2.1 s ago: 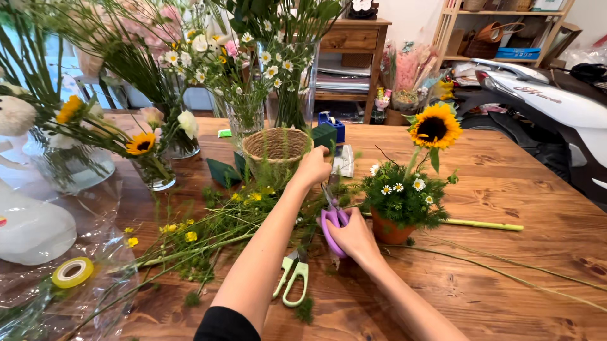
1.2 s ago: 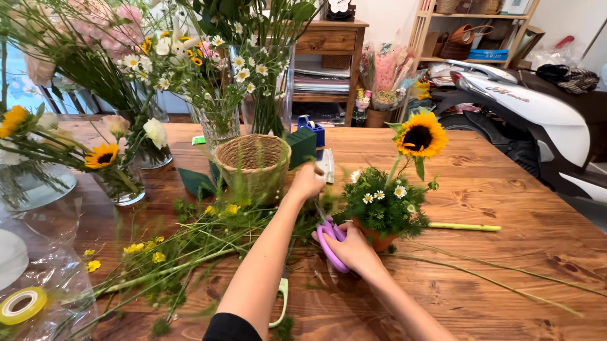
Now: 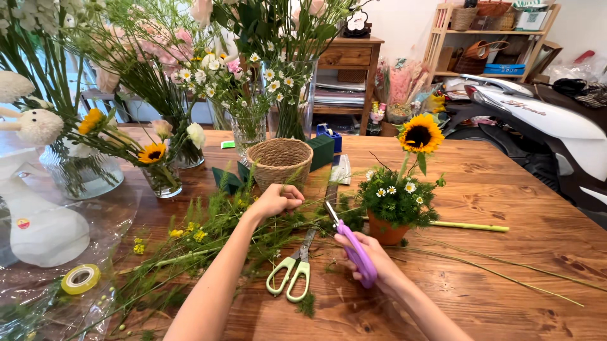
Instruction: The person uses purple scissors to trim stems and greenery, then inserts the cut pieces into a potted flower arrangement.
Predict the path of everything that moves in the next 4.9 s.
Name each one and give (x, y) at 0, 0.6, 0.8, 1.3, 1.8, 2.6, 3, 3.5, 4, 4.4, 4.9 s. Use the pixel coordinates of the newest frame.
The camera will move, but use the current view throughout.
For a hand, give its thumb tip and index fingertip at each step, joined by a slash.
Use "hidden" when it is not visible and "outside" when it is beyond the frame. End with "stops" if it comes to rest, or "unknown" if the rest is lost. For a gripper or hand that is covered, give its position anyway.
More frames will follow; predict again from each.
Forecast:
purple scissors: (352, 246) (332, 238) (331, 237) (330, 239) (332, 243) (355, 260) stops
small green sprig: (309, 202) (307, 206) (307, 208) (308, 209) (320, 205) (363, 220) (378, 231) (427, 207) (417, 207) (427, 204) (416, 204)
left hand: (301, 201)/(302, 204) (299, 211)/(301, 209) (300, 211)/(301, 209) (302, 215)/(303, 213) (318, 211)/(317, 209) (361, 219)/(365, 215) (376, 241)/(379, 240) (348, 213)/(348, 211) (350, 215)/(352, 212) (353, 218)/(355, 215) (354, 220)/(357, 216)
right hand: (337, 239)/(336, 236) (323, 245)/(340, 229) (322, 245)/(339, 227) (326, 249)/(339, 231) (328, 254)/(340, 234) (361, 227)/(361, 220) (378, 230)/(377, 224) (432, 208)/(433, 202) (417, 209)/(420, 203) (428, 203)/(431, 198) (419, 207)/(421, 201)

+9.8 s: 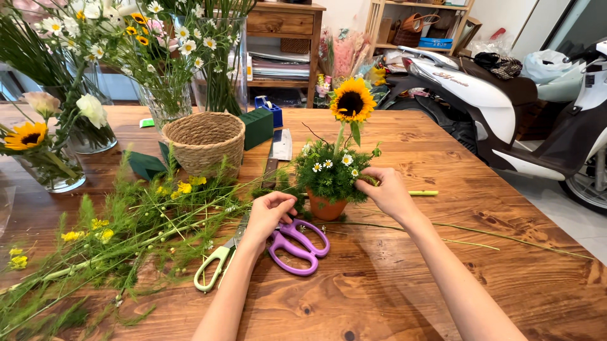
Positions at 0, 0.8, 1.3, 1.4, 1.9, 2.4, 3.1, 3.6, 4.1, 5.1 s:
potted sunflower arrangement: (331, 179) (331, 179) (331, 179) (331, 179) (331, 179) (333, 180) (360, 176) (350, 178) (344, 175) (346, 175)
long feathery greenery branch: (135, 236) (135, 236) (135, 236) (135, 236) (135, 236) (135, 236) (135, 236) (135, 236) (135, 236) (118, 243)
left hand: (293, 202)/(296, 198) (293, 201)/(296, 198) (293, 201)/(296, 198) (293, 201)/(296, 198) (292, 202)/(295, 198) (284, 196)/(287, 193) (247, 185)/(221, 178) (248, 185)/(221, 178) (251, 181)/(246, 168) (196, 225)/(200, 223)
right hand: (357, 182)/(355, 177) (358, 184)/(357, 179) (358, 183)/(357, 179) (358, 184)/(357, 179) (374, 185)/(365, 168) (306, 219)/(330, 203) (339, 195)/(356, 187) (335, 206)/(347, 193) (339, 206)/(351, 190) (291, 250)/(289, 229)

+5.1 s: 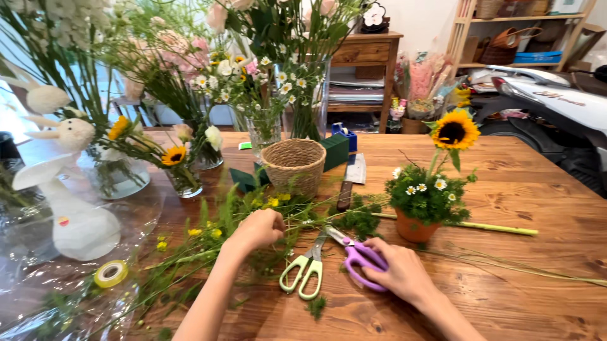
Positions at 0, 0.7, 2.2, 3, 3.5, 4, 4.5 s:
purple scissors: (360, 258) (384, 236) (357, 225) (380, 235) (333, 232) (272, 254) (351, 238)
long feathery greenery branch: (223, 242) (217, 230) (224, 212) (227, 212) (220, 224) (202, 228) (218, 226)
left hand: (280, 235)/(283, 233) (218, 210)/(224, 207) (238, 141)/(243, 140) (323, 203)/(321, 200) (296, 203)/(296, 203) (270, 218)/(270, 218) (265, 210)/(273, 205)
right hand: (363, 269)/(362, 249) (385, 249)/(395, 229) (357, 241)/(364, 217) (376, 250)/(382, 225) (334, 251)/(339, 222) (275, 272)/(280, 241) (350, 251)/(357, 220)

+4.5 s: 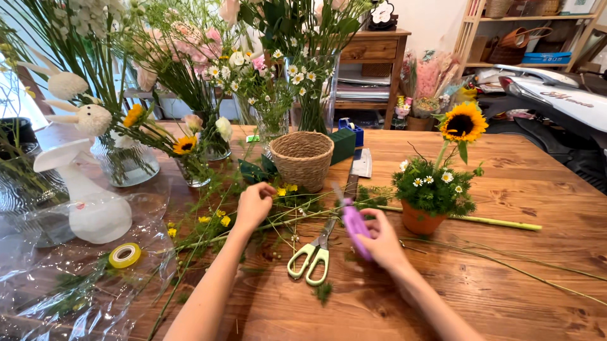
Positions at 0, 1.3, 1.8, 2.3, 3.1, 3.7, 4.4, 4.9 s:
purple scissors: (354, 225) (387, 231) (383, 231) (376, 234) (371, 237) (369, 240) (377, 240) (377, 245)
thin green sprig: hidden hidden (361, 183) (354, 191) (353, 188) (354, 194) (349, 194) (347, 199)
left hand: (271, 199)/(279, 194) (349, 189)/(354, 182) (356, 183)/(357, 182) (347, 196)/(347, 195) (345, 197)/(345, 193) (346, 201)/(347, 196) (350, 210)/(350, 206) (353, 219)/(353, 213)
right hand: (353, 239)/(361, 210) (373, 218)/(374, 222) (368, 221)/(372, 222) (368, 229)/(371, 222) (363, 242)/(371, 224) (362, 245)/(369, 226) (373, 247)/(380, 223) (375, 253)/(383, 228)

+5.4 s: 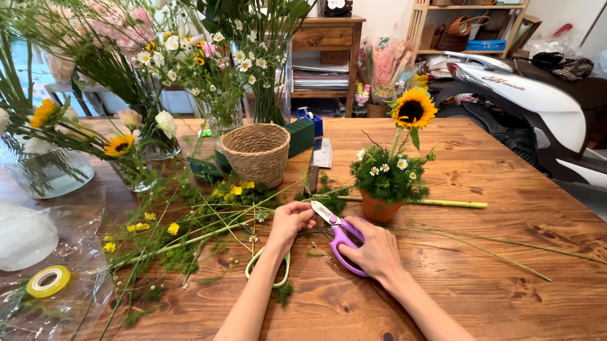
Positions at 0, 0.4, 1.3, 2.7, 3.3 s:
purple scissors: (342, 239) (346, 244) (353, 257) stops
thin green sprig: (309, 190) (302, 185) (318, 176) (350, 175) (350, 179)
left hand: (314, 212)/(314, 206) (302, 196)/(301, 195) (321, 191)/(320, 190) (349, 182)/(346, 181) (348, 185)/(356, 180)
right hand: (339, 246)/(344, 221) (342, 249)/(346, 226) (330, 243)/(336, 246) (381, 212)/(395, 214) (373, 214)/(394, 201)

